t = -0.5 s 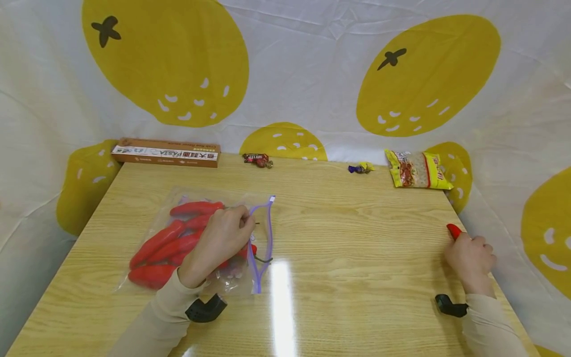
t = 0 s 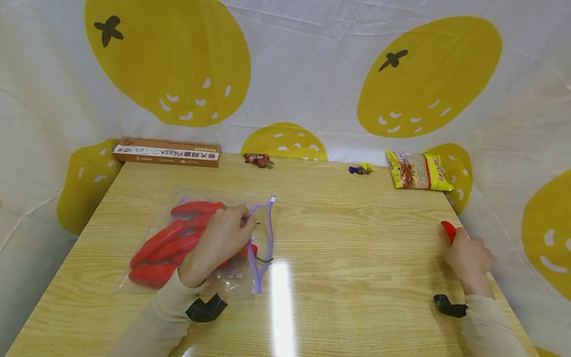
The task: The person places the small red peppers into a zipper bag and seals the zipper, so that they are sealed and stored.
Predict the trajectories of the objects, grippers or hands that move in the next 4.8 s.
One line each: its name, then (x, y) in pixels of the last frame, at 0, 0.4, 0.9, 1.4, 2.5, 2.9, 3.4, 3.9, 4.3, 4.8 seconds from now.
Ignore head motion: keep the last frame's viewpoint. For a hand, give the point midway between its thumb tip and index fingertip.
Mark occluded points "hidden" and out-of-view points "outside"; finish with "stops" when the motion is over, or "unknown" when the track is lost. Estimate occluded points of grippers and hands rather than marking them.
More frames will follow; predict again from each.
small red pepper: (456, 240) (381, 222) (295, 234) (265, 241) hidden hidden hidden hidden hidden hidden
clear zipper bag with purple seal: (204, 243) (205, 242) (204, 243) (205, 243) (203, 242) (204, 242) (203, 243) (216, 246) (248, 247) (288, 226)
left hand: (246, 226) (248, 226) (248, 226) (249, 226) (249, 227) (250, 228) (252, 235) (262, 250) (270, 260) (248, 246)
right hand: (456, 242) (383, 220) (307, 237) (275, 249) (245, 242) (247, 248) (272, 232) (290, 227) (318, 221) (360, 205)

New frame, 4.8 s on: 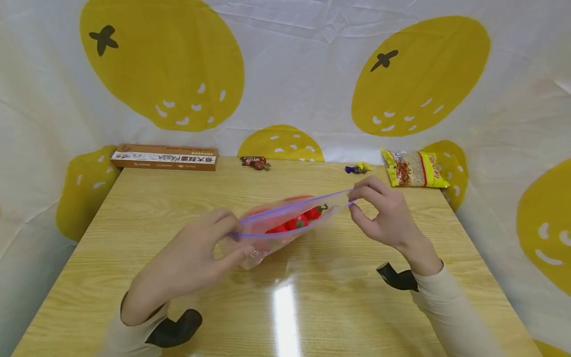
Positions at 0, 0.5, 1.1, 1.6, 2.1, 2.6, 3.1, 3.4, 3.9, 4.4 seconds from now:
left hand: (242, 246) (217, 169) (219, 176) (289, 169) (352, 184) (333, 180) (326, 181) (325, 185) (303, 178) (265, 173)
right hand: (352, 204) (362, 177) (348, 183) (353, 182) (353, 184) (354, 183) (347, 182) (345, 184) (351, 182) (362, 181)

